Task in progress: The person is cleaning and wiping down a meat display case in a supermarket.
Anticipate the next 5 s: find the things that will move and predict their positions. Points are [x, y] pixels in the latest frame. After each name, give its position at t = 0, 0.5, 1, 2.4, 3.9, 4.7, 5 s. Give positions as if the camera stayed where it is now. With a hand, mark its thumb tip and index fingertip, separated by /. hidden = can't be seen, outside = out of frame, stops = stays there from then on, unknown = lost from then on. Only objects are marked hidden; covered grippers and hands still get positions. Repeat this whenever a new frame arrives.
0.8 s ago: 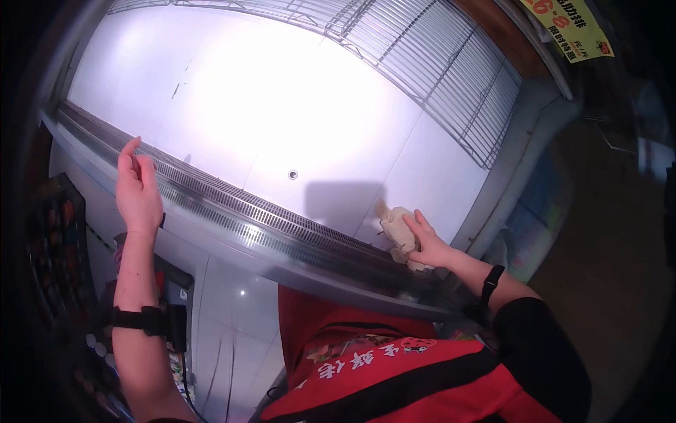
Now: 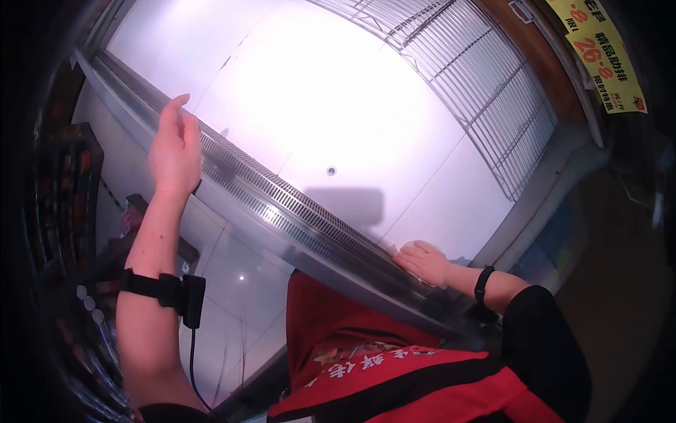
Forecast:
beige cleaning cloth: [414, 254] [429, 260] [435, 220] [437, 214] [489, 207] [442, 280] [442, 279]
right hand: [414, 270]/[396, 258] [433, 254]/[432, 237] [443, 225]/[448, 217] [435, 234]/[443, 207] [498, 212]/[497, 202] [441, 284]/[442, 281] [439, 278]/[433, 274]

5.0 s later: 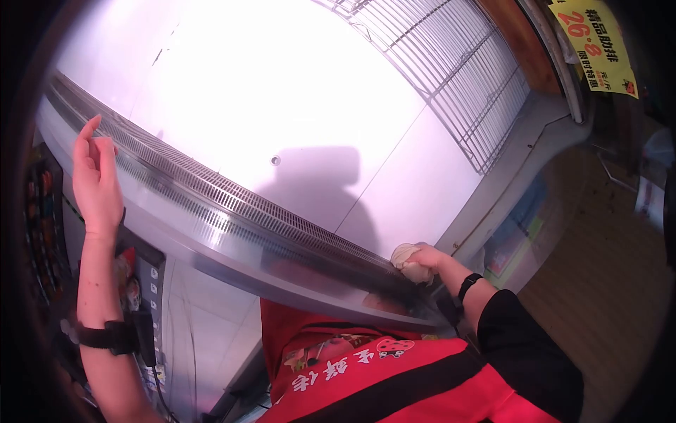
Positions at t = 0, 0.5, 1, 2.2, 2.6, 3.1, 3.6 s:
beige cleaning cloth: [410, 262] [452, 205] [373, 216] [446, 155] [360, 237] [427, 256] [432, 254]
right hand: [407, 261]/[400, 257] [461, 201]/[450, 190] [380, 227]/[377, 207] [441, 154]/[444, 143] [368, 241]/[355, 234] [417, 273]/[414, 267] [421, 276]/[419, 272]

